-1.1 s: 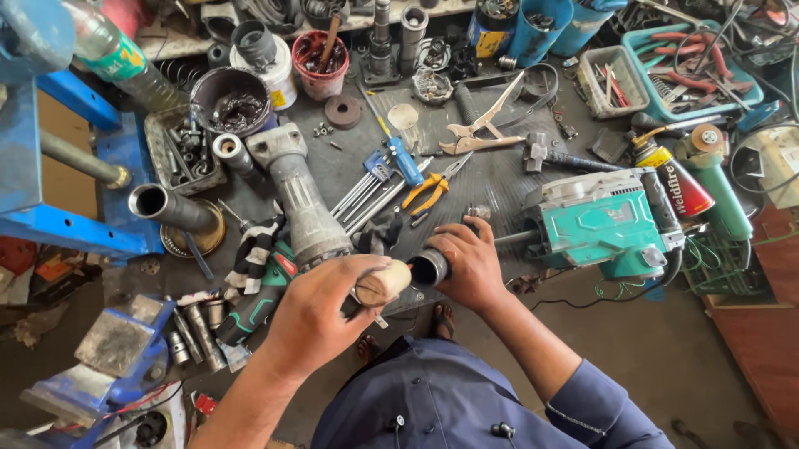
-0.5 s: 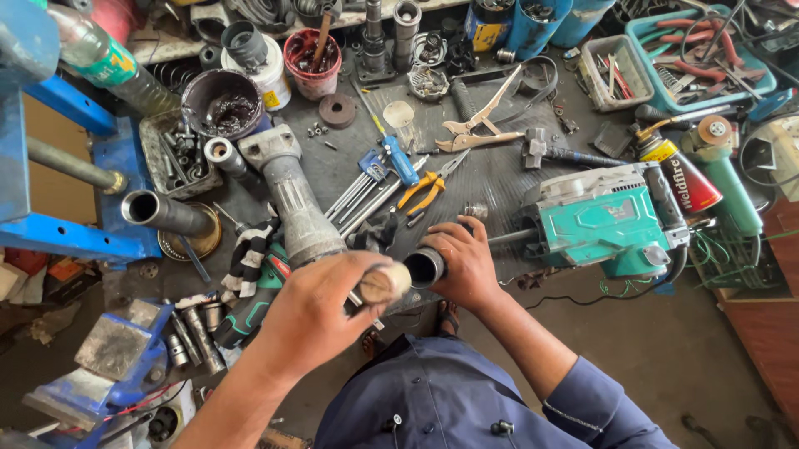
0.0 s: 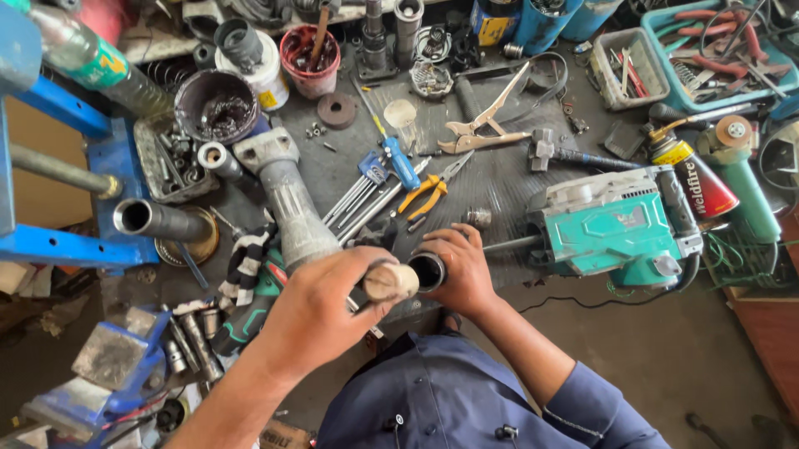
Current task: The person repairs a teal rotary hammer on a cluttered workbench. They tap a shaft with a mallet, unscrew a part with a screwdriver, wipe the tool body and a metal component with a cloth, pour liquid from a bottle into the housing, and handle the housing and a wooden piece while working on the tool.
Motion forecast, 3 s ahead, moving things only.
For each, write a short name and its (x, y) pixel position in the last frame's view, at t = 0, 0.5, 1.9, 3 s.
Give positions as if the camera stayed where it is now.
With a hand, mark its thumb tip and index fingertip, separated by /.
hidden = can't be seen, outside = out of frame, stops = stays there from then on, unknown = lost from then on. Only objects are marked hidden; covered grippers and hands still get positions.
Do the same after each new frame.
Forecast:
short dark metal cylinder: (427, 271) (429, 250) (439, 252) (439, 252)
dark cloth rag: (377, 236) (377, 236) (377, 236) (487, 379)
left hand: (396, 297)/(388, 252) (382, 297)/(364, 268) (417, 22)/(404, 12) (476, 386)/(497, 343)
right hand: (414, 286)/(418, 254) (409, 278)/(415, 235) (514, 266)/(543, 207) (476, 434)/(439, 405)

